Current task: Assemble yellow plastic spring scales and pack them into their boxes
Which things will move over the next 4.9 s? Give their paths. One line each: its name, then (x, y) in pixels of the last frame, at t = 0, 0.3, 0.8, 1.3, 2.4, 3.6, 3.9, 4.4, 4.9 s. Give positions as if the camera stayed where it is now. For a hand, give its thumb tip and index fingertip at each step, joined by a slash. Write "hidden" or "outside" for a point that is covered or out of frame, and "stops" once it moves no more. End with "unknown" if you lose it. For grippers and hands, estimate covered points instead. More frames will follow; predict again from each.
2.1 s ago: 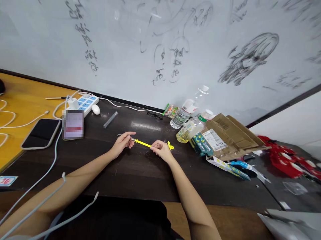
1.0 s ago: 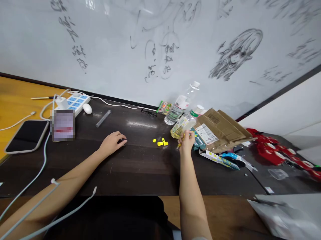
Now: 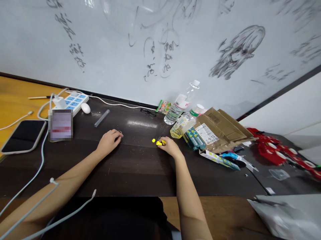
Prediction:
yellow scale rod with spring: hidden hidden hidden hidden (130, 139) (134, 143) (136, 144) (136, 143) (134, 145)
green-label bottle with yellow liquid: (186, 122) (186, 122) (186, 122) (186, 122) (217, 103) (182, 121) stops
clear water bottle with red-white label: (181, 103) (181, 103) (181, 103) (181, 103) (181, 103) (185, 97) (187, 91) (179, 101) (179, 101)
left hand: (120, 137)/(123, 137) (113, 131)/(116, 128) (116, 133)/(119, 130) (119, 135)/(122, 133) (130, 144)/(130, 146) (132, 147)/(131, 148) (131, 148)/(129, 150) (133, 147)/(131, 149) (132, 146)/(132, 148)
right hand: (160, 146)/(160, 143) (157, 140)/(159, 139) (148, 144)/(150, 143) (166, 136)/(167, 133) (209, 103)/(225, 101) (189, 83)/(204, 74) (192, 75)/(206, 69) (164, 98)/(169, 90) (137, 142)/(135, 140)

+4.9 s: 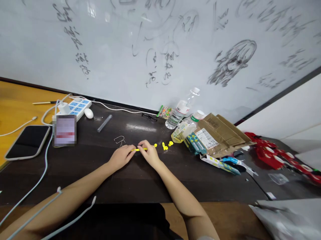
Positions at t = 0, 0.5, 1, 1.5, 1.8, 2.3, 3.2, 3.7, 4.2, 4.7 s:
yellow scale rod with spring: (137, 150) (138, 154) (130, 144) (129, 143) (133, 151) (133, 151) (135, 152) (132, 154) (133, 155) (123, 140)
small yellow plastic collar: (166, 148) (166, 148) (166, 148) (166, 148) (166, 148) (166, 147) (143, 152) (138, 152) (139, 153) hidden
left hand: (135, 151)/(135, 152) (136, 156)/(138, 156) (133, 144)/(132, 144) (131, 144)/(133, 141) (134, 152)/(139, 149) (134, 152)/(139, 149) (136, 154)/(136, 154) (135, 155)/(135, 155) (134, 156)/(135, 155) (123, 144)/(126, 142)
right hand: (140, 146)/(138, 145) (158, 137)/(157, 138) (167, 137)/(166, 137) (166, 141)/(165, 142) (160, 145)/(158, 143) (167, 151)/(166, 148) (142, 156)/(142, 151) (141, 156)/(138, 152) (137, 157)/(137, 153) (154, 144)/(152, 143)

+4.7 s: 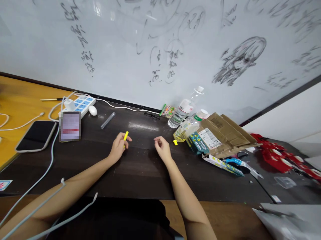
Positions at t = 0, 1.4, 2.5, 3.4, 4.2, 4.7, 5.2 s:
yellow scale rod with spring: (125, 137) (132, 149) (135, 147) hidden (135, 151) stops
left hand: (125, 141)/(128, 139) (137, 151)/(138, 149) (136, 146)/(134, 149) (137, 152)/(133, 155) stops
right hand: (156, 143)/(154, 141) (137, 157)/(138, 155) (140, 147)/(143, 148) (138, 148)/(142, 150) (139, 148)/(142, 153) stops

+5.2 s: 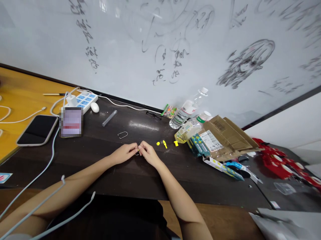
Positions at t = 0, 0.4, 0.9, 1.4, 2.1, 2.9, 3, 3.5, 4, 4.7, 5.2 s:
yellow scale rod with spring: (134, 151) (135, 150) (136, 150) hidden hidden hidden (132, 143) (133, 151) (136, 151) stops
small metal hook: (137, 153) (137, 153) (137, 152) (137, 149) (137, 144) (138, 144) (137, 143) (137, 148) (138, 153) stops
left hand: (138, 150)/(136, 154) (138, 149)/(136, 153) (138, 148)/(136, 153) (137, 150)/(135, 154) (137, 145)/(134, 149) (135, 143)/(133, 147) (136, 144)/(134, 147) (138, 152)/(134, 154) stops

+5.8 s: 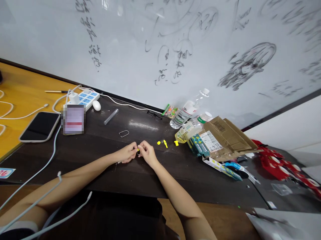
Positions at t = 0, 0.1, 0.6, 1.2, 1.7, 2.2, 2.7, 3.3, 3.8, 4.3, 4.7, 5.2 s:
yellow scale rod with spring: (137, 152) (136, 152) (131, 155) (138, 152) (137, 148) (137, 145) (136, 146) stops

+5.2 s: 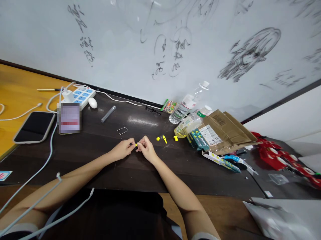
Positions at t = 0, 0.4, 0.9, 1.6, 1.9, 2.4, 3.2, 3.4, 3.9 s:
left hand: (137, 146)/(134, 148) (137, 144)/(133, 147) (137, 145)/(133, 148) (134, 148)/(132, 150) (136, 149)/(133, 152) (133, 148)/(133, 153) (136, 147)/(136, 151) (135, 144)/(138, 137) (137, 146)/(140, 132)
right hand: (137, 143)/(141, 145) (138, 142)/(142, 143) (138, 143)/(141, 144) (139, 146)/(140, 148) (138, 148)/(139, 150) (137, 148)/(139, 151) (138, 145)/(140, 149) (138, 144)/(140, 148) (138, 145)/(138, 139)

